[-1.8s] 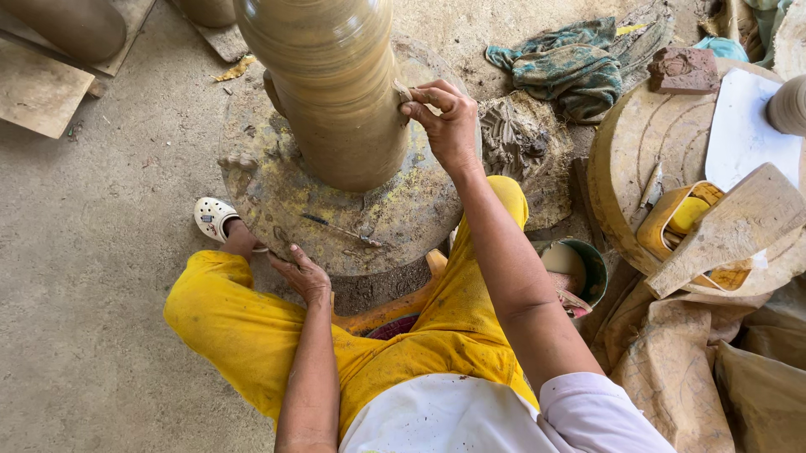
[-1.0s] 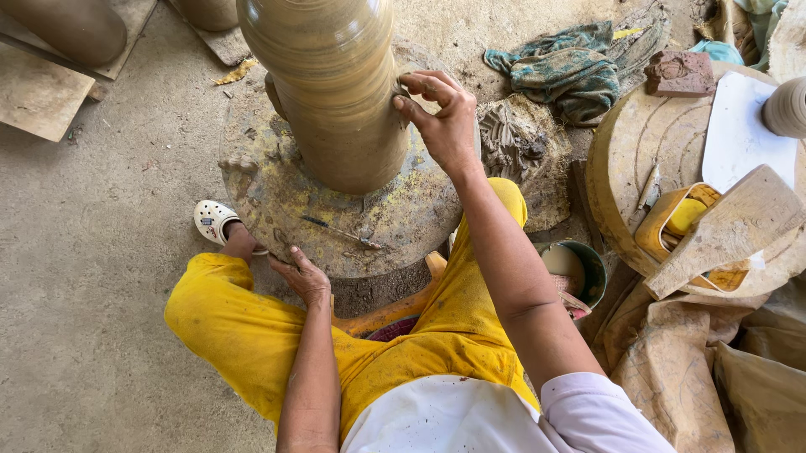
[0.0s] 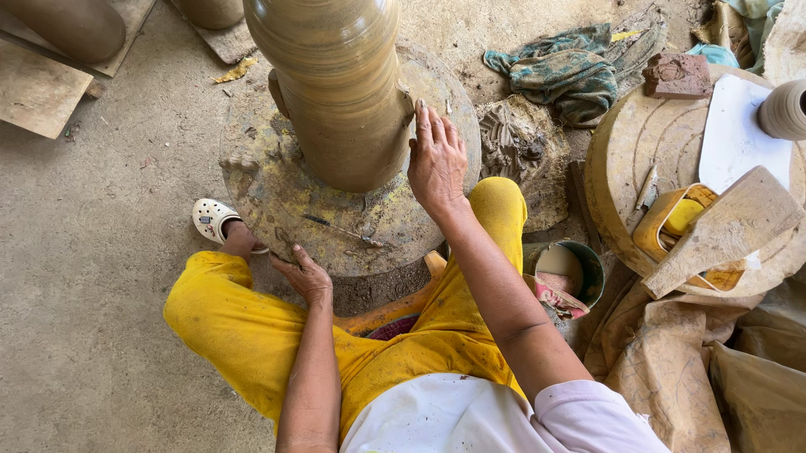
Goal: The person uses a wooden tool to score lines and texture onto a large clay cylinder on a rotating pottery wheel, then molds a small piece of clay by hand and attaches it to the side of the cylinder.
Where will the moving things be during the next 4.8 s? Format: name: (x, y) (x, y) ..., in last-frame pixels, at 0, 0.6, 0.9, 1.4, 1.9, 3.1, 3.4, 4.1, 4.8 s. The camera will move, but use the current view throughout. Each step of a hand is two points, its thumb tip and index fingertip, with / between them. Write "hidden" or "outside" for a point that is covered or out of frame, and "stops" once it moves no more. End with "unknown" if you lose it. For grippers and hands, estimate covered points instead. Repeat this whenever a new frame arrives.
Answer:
left hand: (295, 244)/(267, 251) (299, 246)/(271, 251) (302, 245)/(272, 253) (307, 251)/(286, 255) (342, 264)/(325, 270) (304, 270)/(305, 263) (326, 279)/(333, 277) (264, 217)/(236, 228) (278, 229)/(243, 240)
right hand: (416, 141)/(425, 107) (422, 122)/(411, 85) (422, 145)/(428, 100) (416, 165)/(423, 118) (400, 175)/(402, 157) (358, 178)/(338, 145) (363, 173)/(368, 143) (397, 169)/(385, 141) (401, 150)/(411, 123)

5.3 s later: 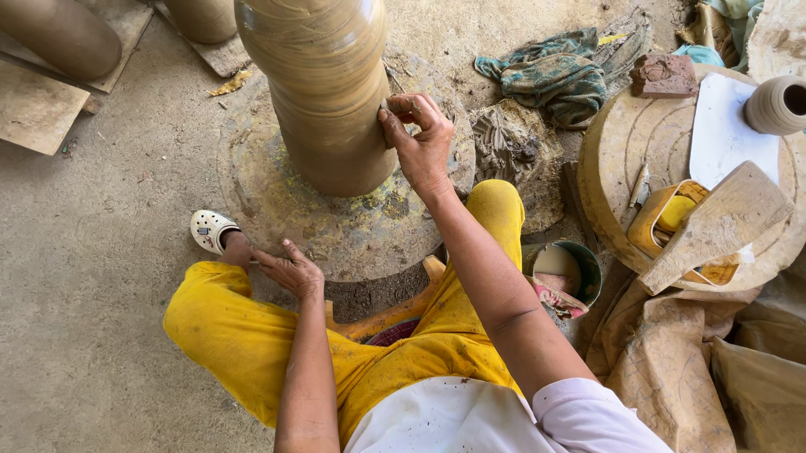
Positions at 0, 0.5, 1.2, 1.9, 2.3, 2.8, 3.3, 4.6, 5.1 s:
right hand: (385, 112)/(389, 103) (385, 132)/(395, 120) (384, 178)/(390, 148) (390, 159)/(382, 130) (397, 153)/(409, 116) (414, 111)/(428, 87) (400, 119)/(422, 86) (410, 139)/(394, 116) (399, 153)/(401, 111)

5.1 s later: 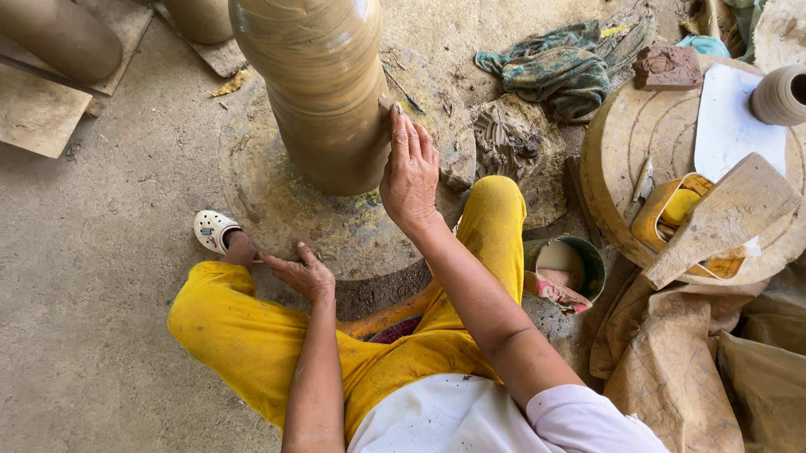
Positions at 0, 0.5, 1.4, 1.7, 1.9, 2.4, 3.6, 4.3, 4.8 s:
left hand: (301, 242)/(259, 256) (301, 240)/(258, 254) (302, 239)/(256, 253) (297, 237)/(253, 250) (276, 230)/(235, 235) (265, 245)/(250, 241) (270, 244)/(252, 241) stops
right hand: (398, 152)/(399, 109) (393, 180)/(402, 143) (373, 168)/(396, 138) (384, 167)/(398, 136) (397, 182)/(403, 153) (382, 201)/(347, 174) (318, 173)/(301, 136) (349, 192)/(330, 141) (341, 205)/(325, 165)

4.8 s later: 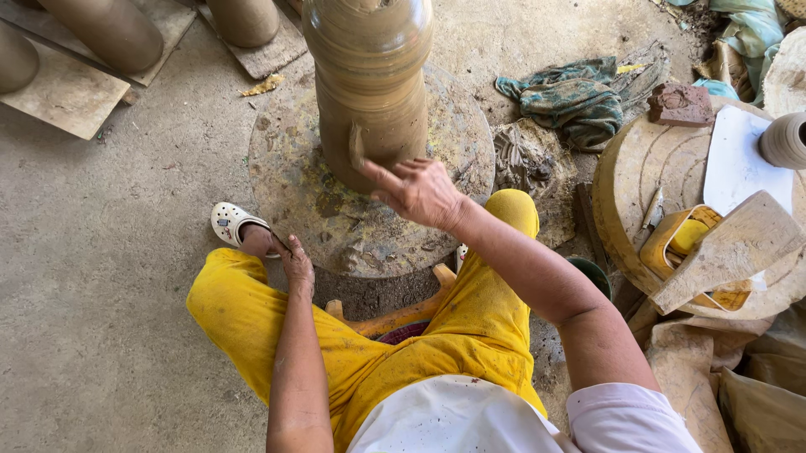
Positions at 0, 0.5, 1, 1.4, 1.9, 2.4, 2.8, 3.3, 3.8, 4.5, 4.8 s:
tall clay cylinder: (370, 91) (375, 96) (371, 97) (374, 99) (372, 95) (369, 94) (366, 96) (360, 90) (349, 83) (359, 78) (357, 80)
left hand: (291, 233)/(270, 232) (286, 233)/(267, 230) (294, 236)/(272, 230) (293, 207)/(267, 196) (340, 126)/(327, 114) (335, 145)/(328, 145) (337, 163)/(329, 159) (349, 169)/(319, 148) (319, 156)/(315, 136) (375, 194)/(327, 147) (374, 192)/(324, 147)
right hand: (371, 194)/(361, 154) (362, 202)/(349, 151) (365, 211)/(349, 173) (366, 197)/(353, 152) (416, 213)/(413, 193) (438, 212)/(436, 193) (445, 191)/(440, 185) (428, 160)/(434, 158) (413, 173)/(422, 173) (441, 116)/(436, 66) (444, 116)/(431, 70)

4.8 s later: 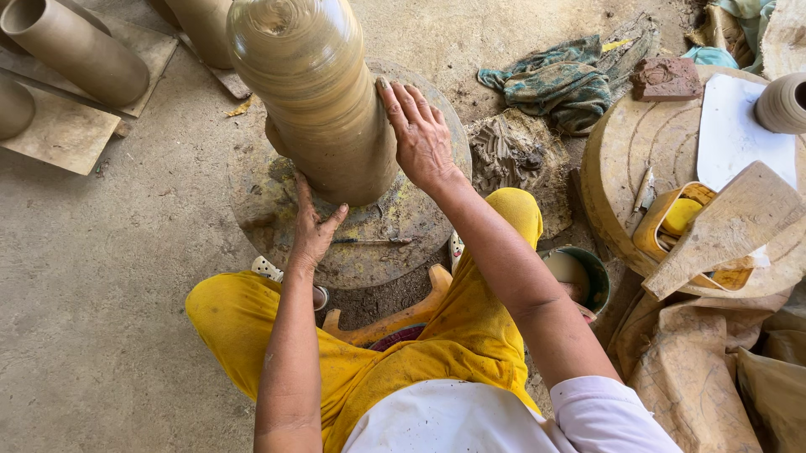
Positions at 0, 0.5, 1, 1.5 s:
right hand: (408, 123)/(386, 80) (420, 144)/(410, 110) (416, 127)/(387, 86) (424, 130)/(423, 131)

